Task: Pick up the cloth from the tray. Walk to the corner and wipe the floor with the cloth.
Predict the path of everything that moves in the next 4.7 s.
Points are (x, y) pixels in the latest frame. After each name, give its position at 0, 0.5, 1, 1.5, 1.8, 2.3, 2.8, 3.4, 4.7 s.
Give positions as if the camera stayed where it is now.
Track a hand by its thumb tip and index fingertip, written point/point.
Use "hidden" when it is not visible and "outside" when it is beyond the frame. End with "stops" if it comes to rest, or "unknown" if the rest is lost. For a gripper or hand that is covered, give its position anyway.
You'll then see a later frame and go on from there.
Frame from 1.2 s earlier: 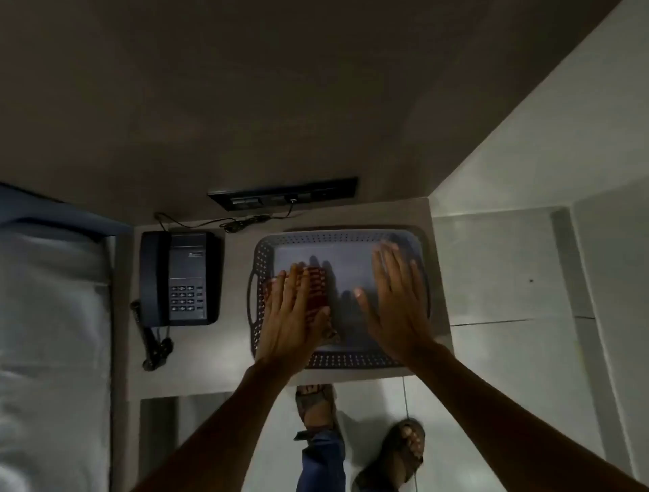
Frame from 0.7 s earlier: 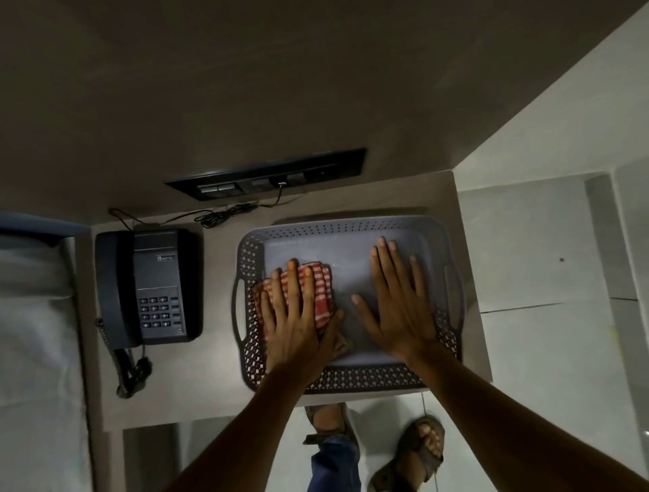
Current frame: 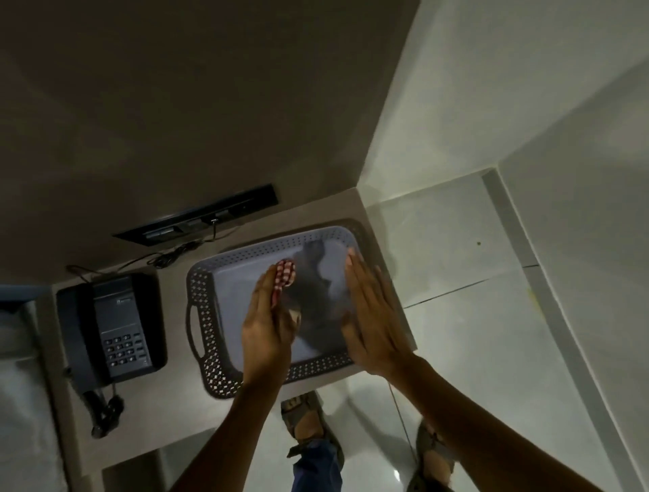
red and white checkered cloth: (285, 288) (563, 325) (596, 339) (547, 304) (523, 305) (519, 304) (516, 297) (519, 306) (525, 317)
left hand: (285, 300)/(273, 272) (584, 333)/(531, 287) (599, 347)/(587, 322) (550, 306)/(546, 291) (543, 312)/(536, 295) (537, 311)/(532, 293) (528, 310)/(526, 293) (538, 316)/(531, 298) (534, 336)/(537, 327)
right hand: (340, 300)/(348, 259) (565, 365)/(583, 314) (610, 394)/(620, 360) (535, 360)/(549, 341) (523, 355)/(540, 337) (526, 356)/(546, 339) stops

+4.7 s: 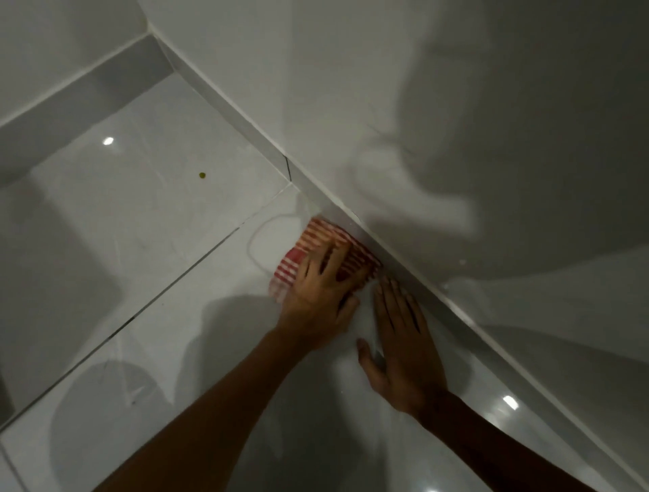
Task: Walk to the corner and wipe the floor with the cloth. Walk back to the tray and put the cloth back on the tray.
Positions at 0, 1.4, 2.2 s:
red and white checkered cloth: (320, 266) (289, 316) hidden
left hand: (349, 293)/(357, 272) (279, 317)/(292, 325) unknown
right hand: (360, 337)/(384, 288) (450, 391)/(446, 296) unknown

